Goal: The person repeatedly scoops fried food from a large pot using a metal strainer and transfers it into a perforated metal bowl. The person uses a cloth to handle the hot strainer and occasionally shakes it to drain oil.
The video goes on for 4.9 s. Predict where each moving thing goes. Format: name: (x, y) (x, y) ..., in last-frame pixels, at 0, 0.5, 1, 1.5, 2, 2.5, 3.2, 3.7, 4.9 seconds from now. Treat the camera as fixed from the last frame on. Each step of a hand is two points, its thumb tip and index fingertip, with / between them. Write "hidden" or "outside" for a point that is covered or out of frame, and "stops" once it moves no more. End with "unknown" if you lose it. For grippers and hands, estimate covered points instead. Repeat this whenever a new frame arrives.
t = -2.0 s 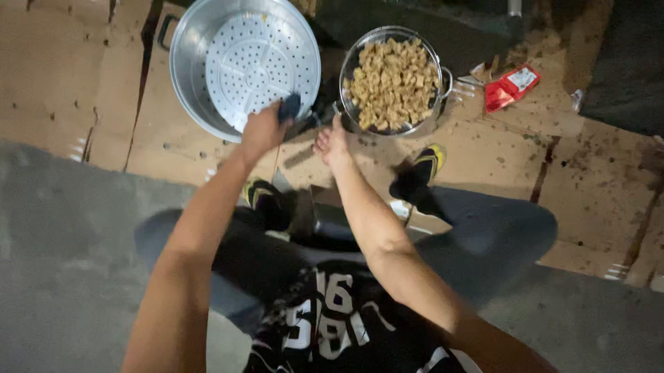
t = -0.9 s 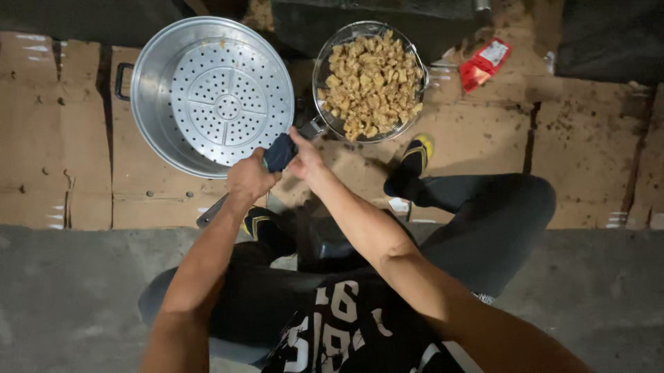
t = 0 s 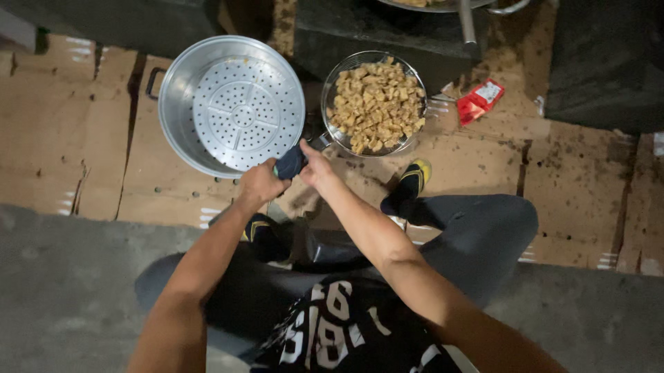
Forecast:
metal mesh strainer with long handle: (370, 107) (372, 110) (375, 109) (375, 108) (373, 109) (374, 109) (373, 107) (326, 92) (363, 116)
dark blue and green cloth: (290, 163) (294, 163) (298, 164) (296, 166) (296, 165) (297, 167) (295, 164) (268, 183) (283, 159)
left hand: (287, 184)/(275, 170) (292, 185)/(280, 168) (296, 185)/(282, 170) (294, 186)/(282, 169) (293, 186)/(281, 173) (295, 188)/(284, 170) (293, 186)/(282, 168) (275, 202)/(260, 189) (278, 182)/(262, 166)
right hand: (297, 129)/(286, 131) (302, 131)/(291, 133) (305, 133)/(295, 139) (304, 133)/(294, 141) (304, 133)/(292, 140) (304, 135)/(297, 142) (305, 135)/(301, 139) (268, 149)/(262, 153) (357, 169)/(368, 177)

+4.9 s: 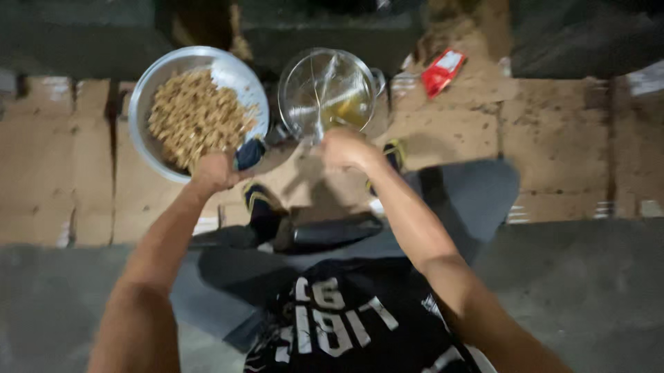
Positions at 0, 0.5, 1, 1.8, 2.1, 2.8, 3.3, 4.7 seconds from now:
metal mesh strainer with long handle: (322, 99) (329, 95) (334, 90) (334, 90) (334, 90) (334, 90) (334, 90) (341, 96)
dark blue and green cloth: (249, 154) (257, 142) (225, 94) (198, 42) (213, 41) (207, 41) (206, 42) (278, 147)
long-handled steel ladle: outside outside outside outside outside outside outside (363, 89)
left hand: (247, 177)/(231, 164) (257, 157)/(247, 135) (234, 96)/(219, 95) (201, 37)/(190, 34) (217, 37)/(206, 38) (200, 29)/(189, 25) (200, 28)/(192, 24) (275, 159)/(267, 132)
right hand: (316, 151)/(330, 157) outside outside outside outside outside outside (390, 154)/(397, 140)

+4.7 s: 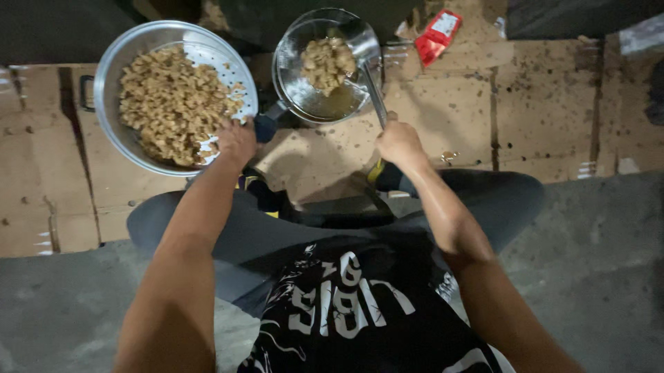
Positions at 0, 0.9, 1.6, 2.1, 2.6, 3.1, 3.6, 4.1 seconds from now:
dark blue and green cloth: (262, 128) (237, 135) outside outside outside (135, 8) (132, 17) outside
long-handled steel ladle: (363, 70) (396, 50) outside outside outside (397, 27) (373, 81) (366, 65)
left hand: (260, 142)/(249, 113) (228, 141)/(215, 135) outside outside (51, 9)/outside (74, 20)/outside (80, 26)/(98, 7) (221, 23)/outside
right hand: (384, 134)/(390, 118) (453, 150)/(427, 149) outside outside outside (443, 121)/(429, 114) (384, 141)/(388, 140) (393, 149)/(400, 122)

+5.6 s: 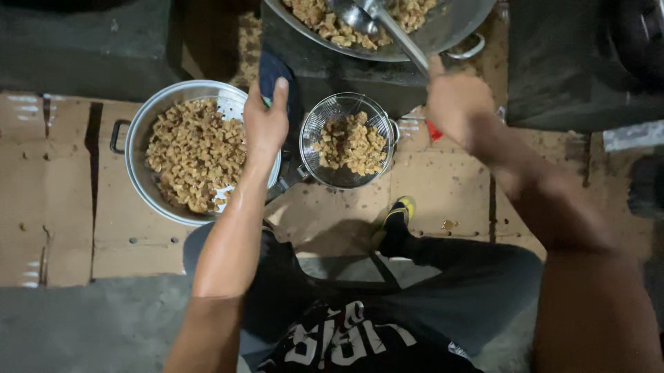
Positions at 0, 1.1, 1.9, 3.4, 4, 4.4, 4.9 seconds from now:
dark blue and green cloth: (277, 85) (279, 68) (263, 83) (279, 115) (296, 119) (310, 128) (254, 279)
long-handled steel ladle: (382, 21) (398, 20) (424, 65) (406, 154) (401, 149) (380, 148) (368, 150)
left hand: (284, 84)/(266, 73) (265, 60)/(262, 54) (235, 74)/(243, 55) (268, 105)/(249, 92) (284, 133)/(281, 105) (299, 141)/(302, 113) (273, 294)/(277, 260)
right hand: (439, 88)/(440, 54) (411, 63)/(409, 69) (426, 76)/(426, 78) (417, 216)/(420, 198) (413, 214)/(417, 196) (398, 216)/(404, 186) (398, 224)/(397, 192)

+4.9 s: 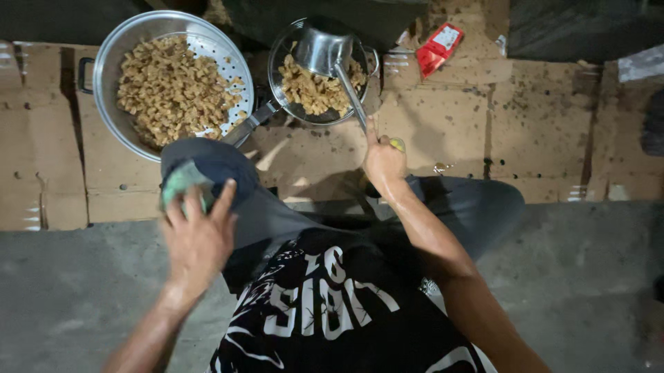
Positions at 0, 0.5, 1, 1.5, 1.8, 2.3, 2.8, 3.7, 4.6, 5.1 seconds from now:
dark blue and green cloth: (197, 181) (197, 196) stops
long-handled steel ladle: (339, 70) (362, 70) outside outside outside outside outside (374, 83) (363, 72) (346, 70)
left hand: (229, 207)/(230, 172) (248, 85)/(231, 36) (241, 40)/(225, 8) outside outside outside outside (138, 1)/outside (142, 2)/outside (132, 8)/outside
right hand: (375, 152)/(372, 116) (380, 156)/(382, 131) (468, 81)/(448, 78) outside outside outside (442, 45)/(421, 35) (391, 148)/(393, 146) (387, 155)/(394, 127) (381, 150)/(385, 120)

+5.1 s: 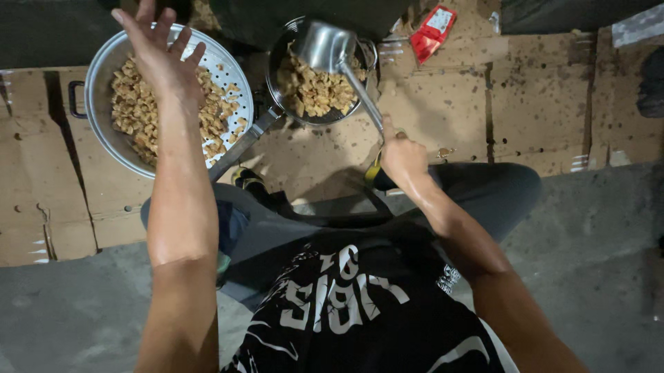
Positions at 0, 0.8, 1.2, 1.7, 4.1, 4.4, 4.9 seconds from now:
long-handled steel ladle: (344, 66) (373, 70) (411, 27) outside outside outside (390, 53)
left hand: (121, 27)/(147, 3) (136, 23)/(159, 2) (133, 25)/(159, 4) (124, 11)/outside (100, 13)/outside (113, 13)/outside (137, 20)/(166, 2)
right hand: (387, 144)/(389, 114) (398, 152)/(393, 138) (461, 117)/(439, 108) outside outside outside (437, 137)/(421, 121)

